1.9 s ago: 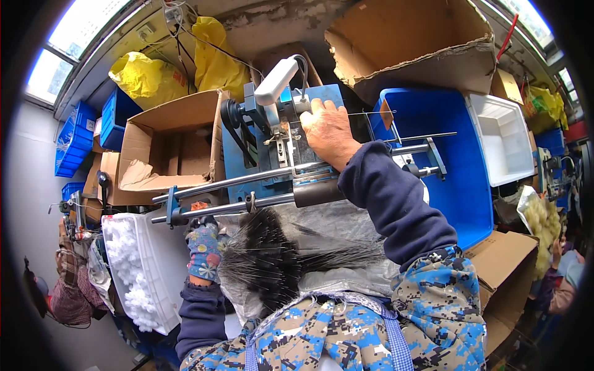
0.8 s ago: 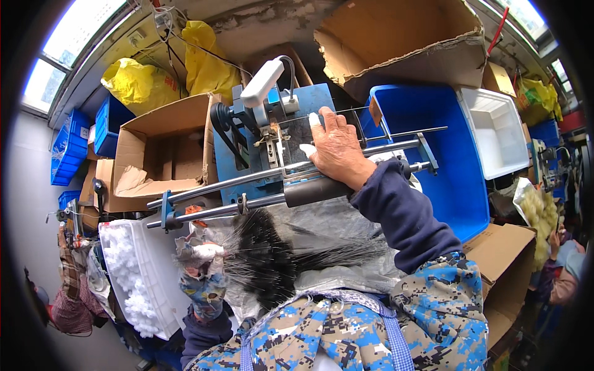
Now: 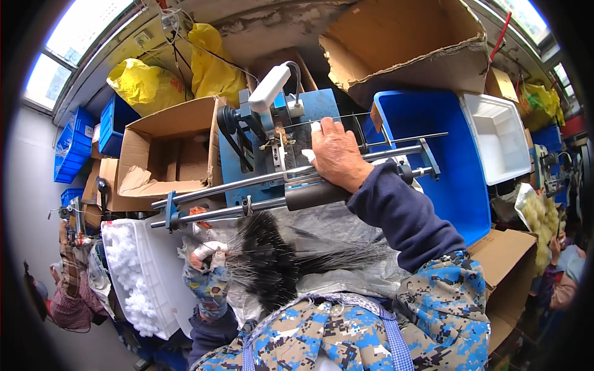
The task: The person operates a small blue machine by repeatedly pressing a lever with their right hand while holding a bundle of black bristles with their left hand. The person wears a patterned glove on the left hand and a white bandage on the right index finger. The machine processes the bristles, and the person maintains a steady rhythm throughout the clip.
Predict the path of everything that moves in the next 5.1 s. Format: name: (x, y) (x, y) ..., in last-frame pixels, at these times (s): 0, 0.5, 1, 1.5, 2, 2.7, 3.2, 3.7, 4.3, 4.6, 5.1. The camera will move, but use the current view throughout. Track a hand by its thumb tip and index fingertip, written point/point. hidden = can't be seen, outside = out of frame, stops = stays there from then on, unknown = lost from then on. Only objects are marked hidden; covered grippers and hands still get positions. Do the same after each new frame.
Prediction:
sliding carriage with dark grip: (320, 194) (324, 193) (324, 193) (324, 193) (324, 193) (319, 194) (307, 194) (324, 193) stops
small bunch of black-tipped wire brushes: (215, 254) (199, 259) (236, 251) (230, 255) (237, 250) (235, 250) (215, 268) (180, 271) (227, 238) (232, 232) (254, 250)
thin wire brush: (330, 118) (360, 184) hidden hidden hidden hidden hidden hidden hidden hidden hidden
thin wire brush: hidden hidden (320, 131) (350, 118) (343, 116) (333, 116) (319, 118) (334, 150) hidden hidden hidden
thin wire brush: hidden hidden hidden hidden hidden hidden hidden hidden (319, 139) (348, 119) (346, 118)
left hand: (218, 251)/(215, 246) (199, 255)/(196, 249) (244, 256)/(238, 243) (233, 263)/(228, 245) (242, 257)/(238, 239) (237, 262)/(239, 245) (221, 274)/(216, 261) (175, 265)/(175, 255) (231, 232)/(227, 224) (235, 236)/(232, 226) (258, 256)/(252, 236)
right hand: (314, 153)/(319, 132) (361, 191)/(355, 187) (322, 141)/(313, 131) (305, 129)/(305, 127) (300, 129)/(298, 127) (305, 152)/(316, 125) (298, 154)/(305, 133) (353, 160)/(351, 162) (322, 147)/(314, 143) (305, 131)/(304, 128) (302, 129)/(301, 127)

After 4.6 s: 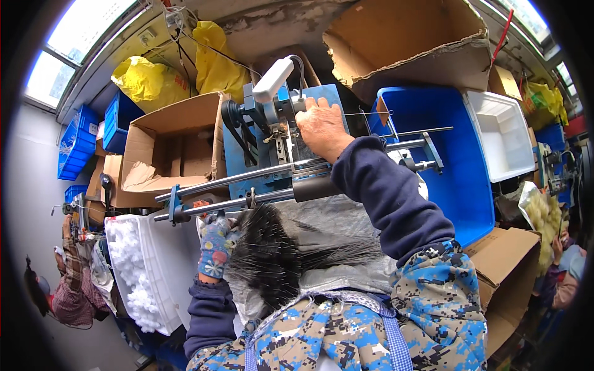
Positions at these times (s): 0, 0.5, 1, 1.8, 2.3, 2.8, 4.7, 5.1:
sliding carriage with dark grip: (327, 187) (327, 187) (327, 187) (307, 191) (327, 188) (325, 187) (326, 188) (295, 191)
small bunch of black-tipped wire brushes: (234, 228) (256, 244) (260, 246) (253, 250) (236, 249) (193, 251) (250, 248) (248, 249)
thin wire brush: (349, 114) (347, 113) (345, 109) (321, 115) (333, 112) (355, 189) hidden hidden
thin wire brush: hidden hidden hidden hidden hidden hidden (336, 112) (309, 116)
left hand: (237, 232)/(235, 222) (260, 251)/(254, 230) (264, 249)/(264, 237) (263, 259)/(260, 239) (246, 251)/(240, 236) (198, 249)/(201, 241) (253, 248)/(249, 236) (261, 259)/(246, 236)
right hand: (306, 126)/(305, 123) (304, 124)/(302, 123) (303, 124)/(298, 123) (294, 150)/(306, 120) (322, 145)/(326, 122) (360, 190)/(357, 188) (314, 149)/(323, 121) (284, 153)/(296, 128)

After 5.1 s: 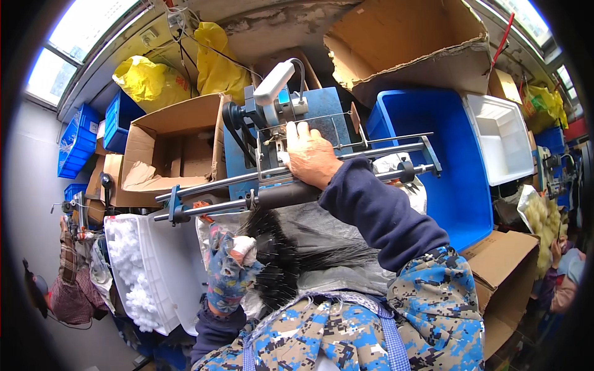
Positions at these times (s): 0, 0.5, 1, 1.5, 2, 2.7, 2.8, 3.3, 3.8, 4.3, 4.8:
sliding carriage with dark grip: (292, 194) (322, 189) (322, 189) (322, 189) (322, 189) (324, 191) (320, 191) (284, 198) (324, 189) stops
small bunch of black-tipped wire brushes: (247, 251) (208, 247) (261, 262) (243, 251) (236, 247) (241, 254) (241, 254) (239, 270) (237, 255) (274, 254) (244, 248)
thin wire brush: (306, 120) (325, 122) hidden hidden hidden hidden hidden hidden hidden hidden hidden
thin wire brush: hidden hidden (330, 185) (345, 118) (346, 120) (330, 117) (329, 116) (299, 122) (327, 117) hidden hidden
thin wire brush: hidden hidden hidden hidden hidden hidden hidden hidden hidden (276, 238) (346, 114)
left hand: (260, 261)/(245, 239) (212, 247)/(207, 237) (275, 266)/(269, 250) (245, 259)/(243, 241) (240, 251)/(241, 244) (248, 259)/(251, 252) (254, 262)/(253, 253) (250, 273)/(246, 263) (241, 250)/(238, 243) (286, 256)/(278, 247) (246, 251)/(239, 233)
right hand: (282, 156)/(293, 132) (343, 127)/(341, 128) (316, 208)/(298, 207) (304, 127)/(303, 125) (305, 129)/(302, 126) (312, 140)/(319, 117) (308, 149)/(318, 123) (272, 157)/(285, 127) (337, 118)/(334, 111) (275, 253)/(263, 235) (301, 128)/(301, 127)

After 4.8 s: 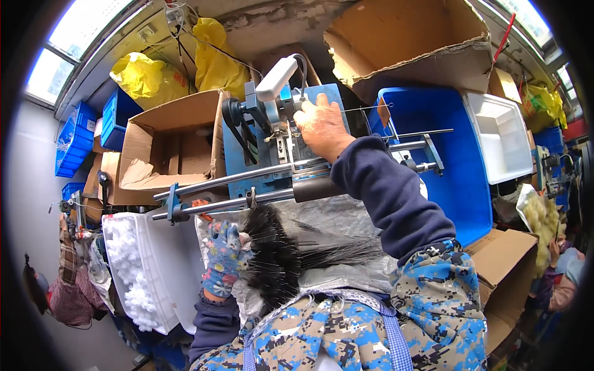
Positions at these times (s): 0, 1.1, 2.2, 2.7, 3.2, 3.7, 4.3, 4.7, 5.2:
sliding carriage with dark grip: (328, 186) (328, 186) (291, 194) (327, 186) (327, 186) (327, 186) (327, 186) (325, 188) (294, 193)
small bunch of black-tipped wire brushes: (244, 245) (247, 260) (248, 258) (234, 249) (276, 261) (238, 246) (250, 254) (242, 258) (244, 257)
thin wire brush: (349, 110) (344, 113) (306, 116) (335, 113) hidden hidden hidden hidden hidden
thin wire brush: hidden hidden hidden hidden (303, 216) (347, 113) (343, 112) (332, 113) (309, 117)
left hand: (246, 248)/(240, 230) (256, 259)/(250, 246) (255, 260)/(251, 248) (241, 246)/(236, 239) (279, 256)/(276, 245) (246, 250)/(236, 233) (254, 253)/(256, 245) (248, 256)/(247, 247) (252, 255)/(249, 246)
right hand: (304, 124)/(303, 123) (298, 125)/(297, 123) (283, 153)/(293, 123) (347, 120)/(345, 120) (298, 229)/(284, 234) (305, 125)/(304, 120) (301, 126)/(298, 124) (315, 142)/(322, 113) (283, 152)/(295, 121)

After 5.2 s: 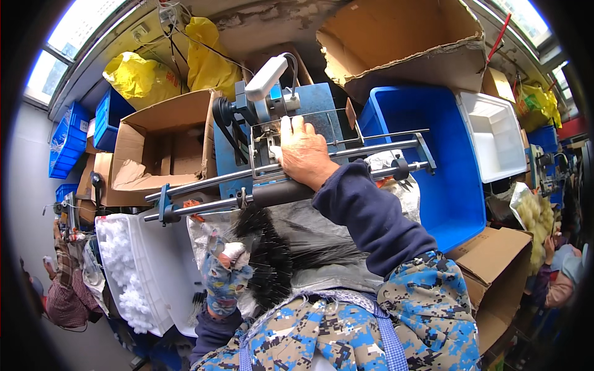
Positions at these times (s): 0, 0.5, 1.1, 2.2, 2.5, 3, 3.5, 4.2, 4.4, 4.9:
sliding carriage with dark grip: (287, 192) (319, 185) (319, 185) (319, 185) (319, 185) (307, 189) (316, 187) stops
small bunch of black-tipped wire brushes: (237, 256) (230, 250) (268, 257) (235, 242) (234, 244) (238, 264) (217, 255) (264, 251) (249, 253) (240, 240)
thin wire brush: (303, 115) (325, 112) hidden hidden hidden hidden hidden hidden hidden hidden
thin wire brush: hidden hidden (268, 237) (340, 111) (338, 109) (318, 112) (322, 113) hidden hidden hidden
thin wire brush: hidden hidden hidden hidden hidden hidden hidden (270, 241) (361, 162) (340, 109)
left hand: (244, 255)/(241, 245) (234, 248)/(230, 241) (281, 258)/(277, 243) (241, 247)/(236, 232) (240, 249)/(233, 237) (248, 262)/(244, 256) (222, 254)/(218, 242) (272, 254)/(264, 240) (261, 255)/(256, 244) (236, 237)/(240, 230)
right hand: (276, 150)/(289, 120) (333, 121)/(335, 102) (268, 254)/(254, 241) (296, 122)/(295, 118) (302, 121)/(303, 114) (293, 145)/(306, 117) (307, 147)/(315, 126) (268, 263)/(262, 245) (357, 177)/(333, 178) (299, 125)/(297, 122)

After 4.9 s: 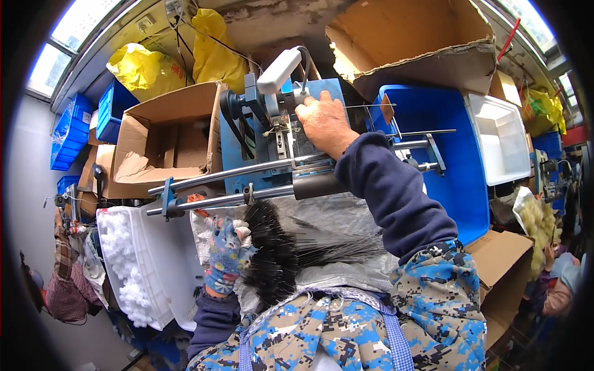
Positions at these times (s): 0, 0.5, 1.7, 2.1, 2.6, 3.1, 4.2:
small bunch of black-tipped wire brushes: (244, 236) (249, 238) (224, 259) (231, 261) (240, 258) (286, 258) (254, 246)
thin wire brush: (351, 106) (344, 105) (331, 107) (342, 112) (323, 244) hidden hidden
thin wire brush: hidden hidden hidden hidden hidden (298, 246) (352, 108)
left hand: (241, 233)/(245, 226) (245, 233)/(245, 223) (235, 256)/(226, 249) (238, 256)/(227, 252) (252, 256)/(238, 248) (296, 268)/(291, 256) (260, 258)/(256, 237)
right hand: (308, 120)/(306, 118) (299, 119)/(299, 118) (317, 139)/(326, 118) (363, 120)/(359, 122) (337, 247)/(335, 240) (299, 256)/(292, 252) (309, 118)/(306, 115)

